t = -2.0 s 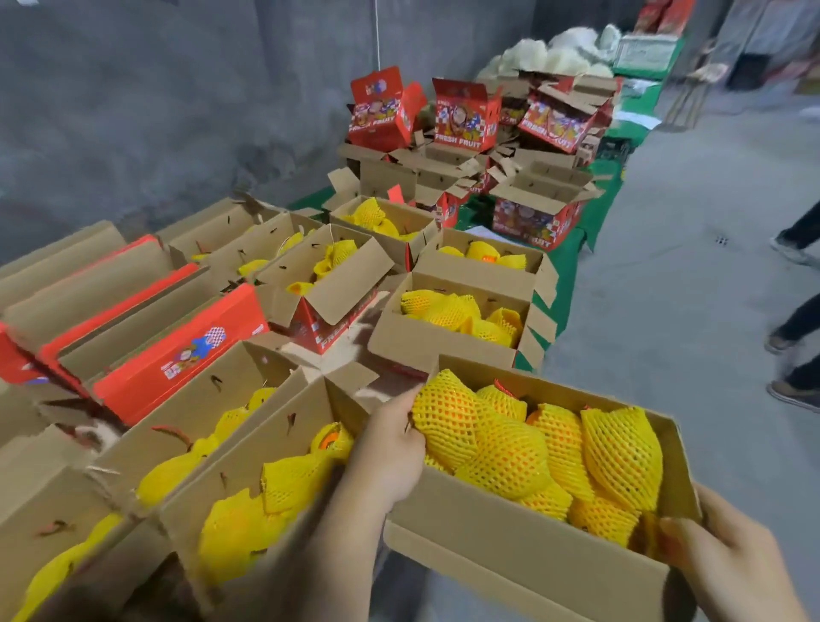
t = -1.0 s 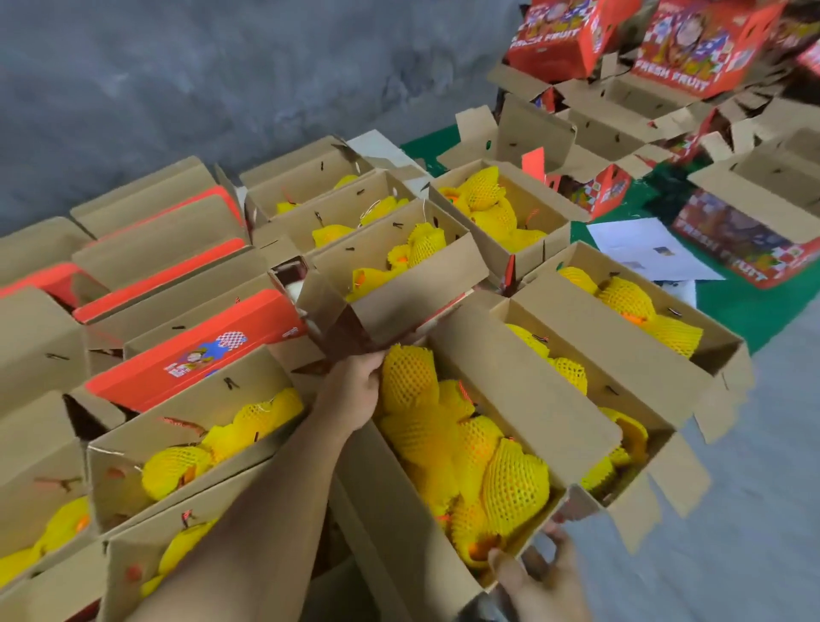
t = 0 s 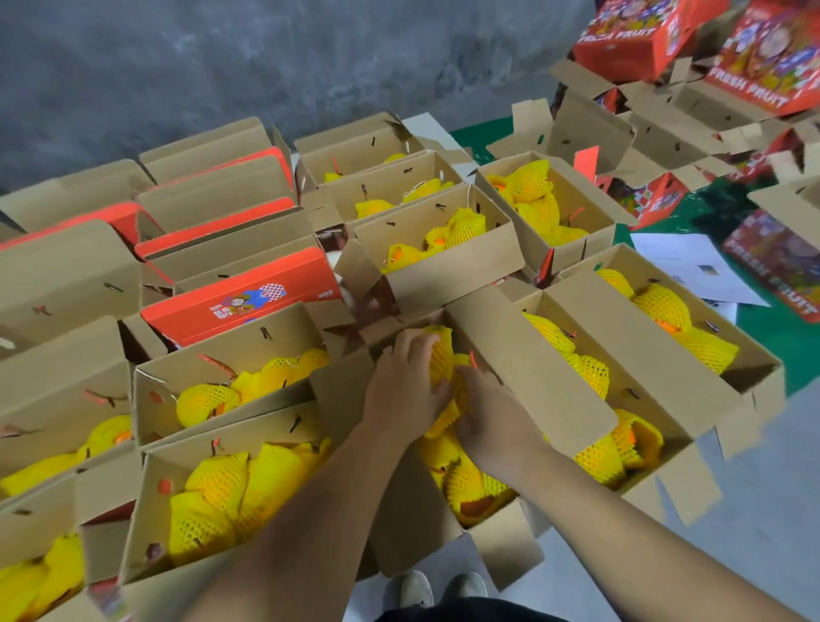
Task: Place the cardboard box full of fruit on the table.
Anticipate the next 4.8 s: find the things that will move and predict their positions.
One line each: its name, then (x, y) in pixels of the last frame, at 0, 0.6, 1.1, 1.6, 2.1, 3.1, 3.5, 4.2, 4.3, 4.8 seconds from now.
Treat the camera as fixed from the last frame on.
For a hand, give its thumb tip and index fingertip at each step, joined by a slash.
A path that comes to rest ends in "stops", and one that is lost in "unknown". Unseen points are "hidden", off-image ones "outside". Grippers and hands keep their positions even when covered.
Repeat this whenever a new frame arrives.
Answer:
open cardboard fruit box: (433, 250) (433, 250) (433, 250) (429, 253) (434, 202) hidden hidden outside outside outside
orange fruit in yellow foam net: (437, 355) (430, 361) (423, 341) (423, 341) (423, 341) hidden hidden hidden hidden hidden
orange fruit in yellow foam net: (443, 413) (435, 426) (417, 399) (417, 399) (417, 399) hidden hidden hidden hidden hidden
left hand: (447, 376)/(433, 332) (438, 360)/(433, 342) (424, 280)/(416, 275) (378, 294)/(380, 287) (357, 231)/(373, 217) unknown
right hand: (466, 417)/(455, 369) (425, 450)/(440, 385) (490, 275)/(485, 273) (496, 228)/(500, 223) (533, 165)/(529, 178) unknown

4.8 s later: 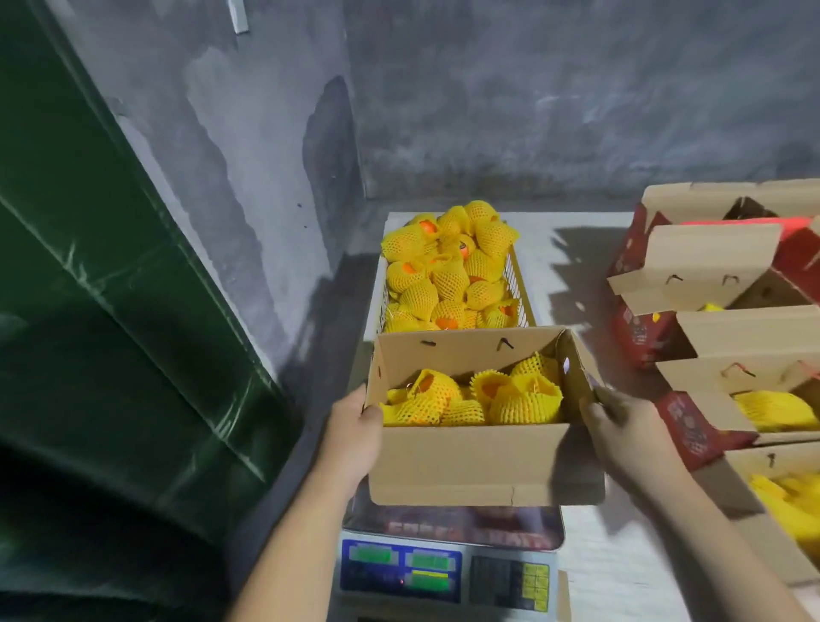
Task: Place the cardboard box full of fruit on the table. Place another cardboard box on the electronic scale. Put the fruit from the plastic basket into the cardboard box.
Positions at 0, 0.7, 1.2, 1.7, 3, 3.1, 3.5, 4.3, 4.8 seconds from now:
open cardboard fruit box: (480, 413) (453, 419) (456, 411) stops
orange fruit in yellow foam net: (450, 277) (450, 277) (450, 277) (450, 277) (460, 266) (462, 255) (399, 280) hidden hidden
orange fruit in yellow foam net: (484, 295) (484, 295) (484, 295) hidden (478, 287) (487, 271) (503, 299) (447, 411) (413, 423)
left hand: (372, 407)/(394, 385) (352, 394)/(372, 381) (407, 323)/(418, 319) (453, 264)/(460, 264) (473, 279)/(451, 245) (478, 265)/(454, 233) (419, 261)/(386, 265) (440, 440)/(424, 382) (407, 459)/(387, 399)
right hand: (589, 398)/(582, 424) (551, 400)/(554, 425) (478, 342)/(483, 315) (463, 269)/(468, 245) (473, 291)/(481, 263) (475, 279)/(488, 257) (499, 274)/(489, 281) (442, 380)/(438, 373) (439, 378)/(414, 375)

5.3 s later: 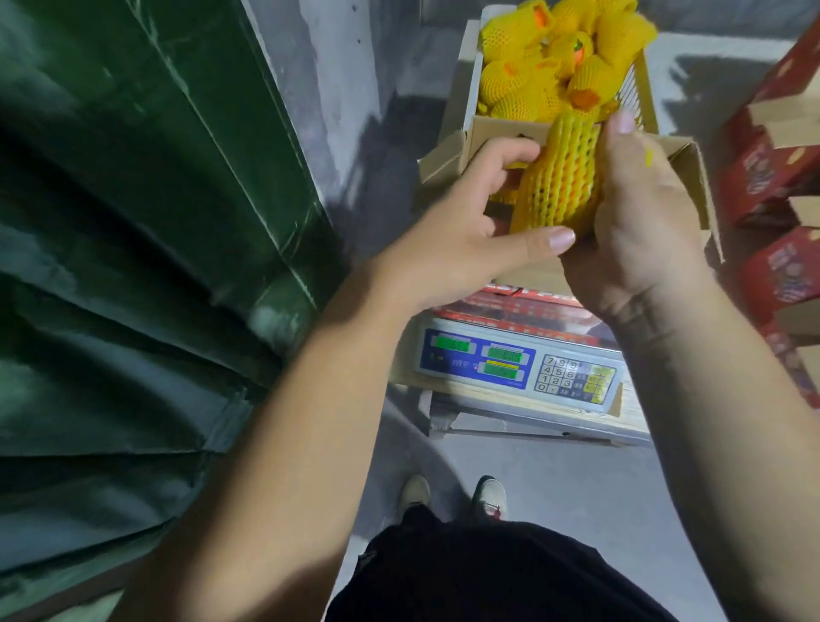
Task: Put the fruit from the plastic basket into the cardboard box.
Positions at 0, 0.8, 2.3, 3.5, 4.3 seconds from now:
orange fruit in yellow foam net: (561, 180) (522, 184) (612, 77) hidden hidden
orange fruit in yellow foam net: (592, 82) (592, 82) (594, 84) (582, 159) (590, 148)
left hand: (562, 232)/(542, 165) (536, 222)/(521, 159) (601, 81)/(594, 74) (509, 147)/(517, 126) (517, 213)/(526, 193)
right hand: (617, 129)/(570, 143) (543, 148)/(553, 172) (586, 112)/(587, 76) (546, 200)/(571, 157) (528, 212)/(544, 181)

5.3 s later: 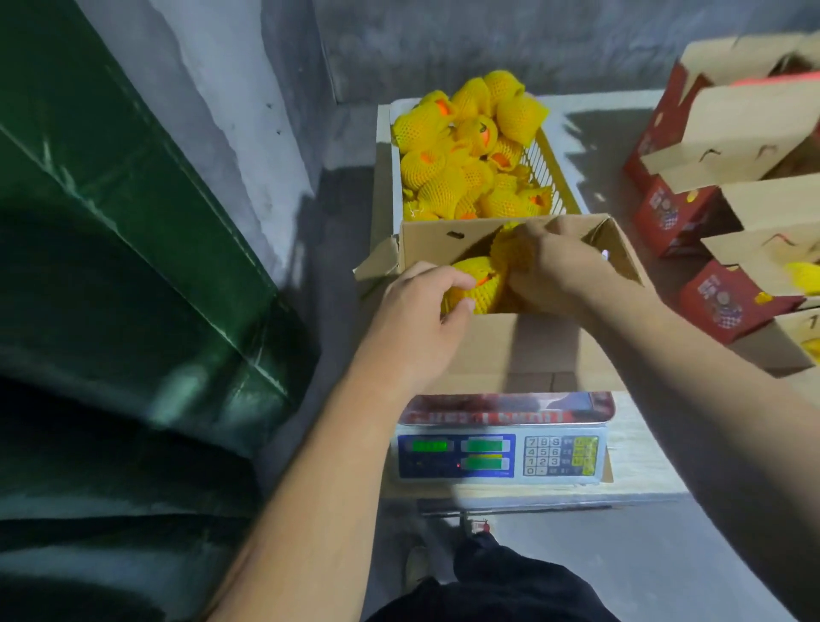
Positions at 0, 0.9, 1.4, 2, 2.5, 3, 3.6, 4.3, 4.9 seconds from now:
orange fruit in yellow foam net: (515, 251) (508, 148) (481, 144) hidden hidden hidden hidden hidden hidden
orange fruit in yellow foam net: (477, 135) (477, 135) (469, 138) (491, 112) (539, 173) (517, 279) (531, 264) stops
left hand: (469, 296)/(476, 280) (511, 166)/(487, 124) (481, 171)/(474, 159) (478, 157)/(477, 138) (475, 188)/(484, 175) (431, 299)/(438, 269) (456, 336)/(465, 295) (474, 337)/(482, 312) (444, 325)/(449, 305)
right hand: (512, 270)/(515, 238) (500, 150)/(490, 128) (490, 161)/(468, 124) (488, 142)/(484, 93) (507, 212)/(542, 137) (487, 318)/(479, 269) (459, 340)/(465, 281) (484, 345)/(484, 304) (450, 303)/(460, 249)

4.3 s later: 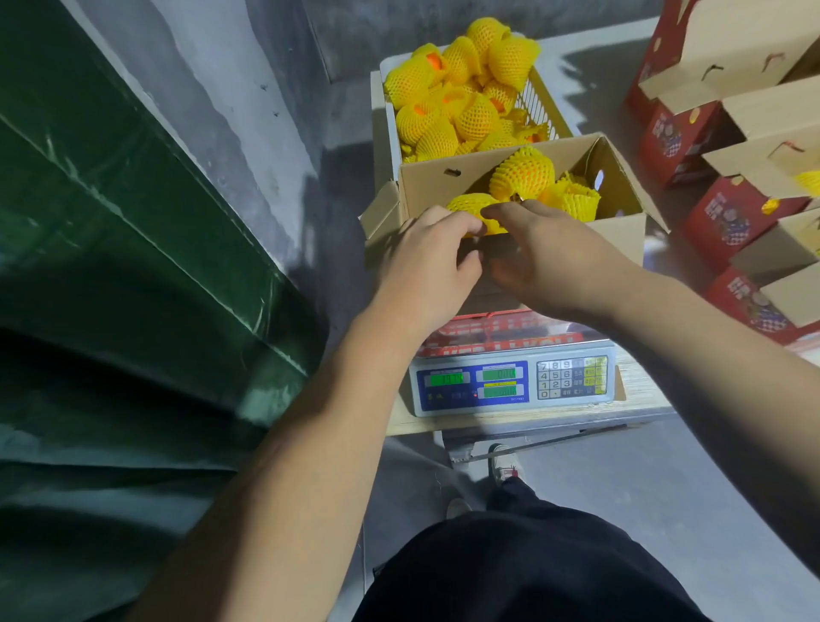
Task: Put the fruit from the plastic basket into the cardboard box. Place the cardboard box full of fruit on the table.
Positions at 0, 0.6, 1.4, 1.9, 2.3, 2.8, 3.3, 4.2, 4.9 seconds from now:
open cardboard fruit box: (515, 221) (515, 221) (515, 221) (515, 221) (515, 221) (515, 221) (515, 221) (509, 242) (777, 285)
orange fruit in yellow foam net: (477, 212) (460, 212) (451, 187) (460, 208) stops
orange fruit in yellow foam net: (523, 176) (523, 176) (502, 176) (489, 176) (491, 192) (497, 194) (507, 173) outside outside
left hand: (474, 246)/(479, 224) (445, 242)/(449, 226) (450, 245)/(453, 234) (447, 242)/(456, 230) (440, 229)/(451, 215) (455, 236)/(466, 222) (444, 221)/(428, 183) (408, 221)/(407, 205) (657, 157)/(679, 112)
right hand: (484, 255)/(482, 220) (451, 227)/(457, 179) (429, 203)/(460, 155) (469, 179)/(478, 157) (482, 198)/(477, 177) (494, 215)/(485, 196) (486, 221)/(479, 199) (614, 174)/(591, 152) outside

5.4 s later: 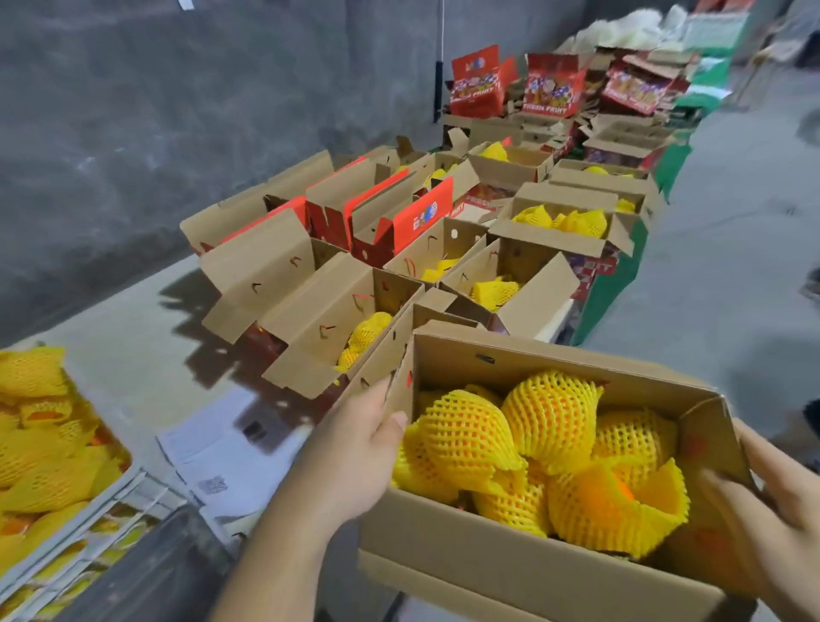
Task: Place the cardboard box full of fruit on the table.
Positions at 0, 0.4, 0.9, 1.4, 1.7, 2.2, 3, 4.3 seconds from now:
open cardboard fruit box: (421, 367) (503, 253) (565, 167) (503, 125) (490, 146) (486, 162) (485, 167) (470, 204)

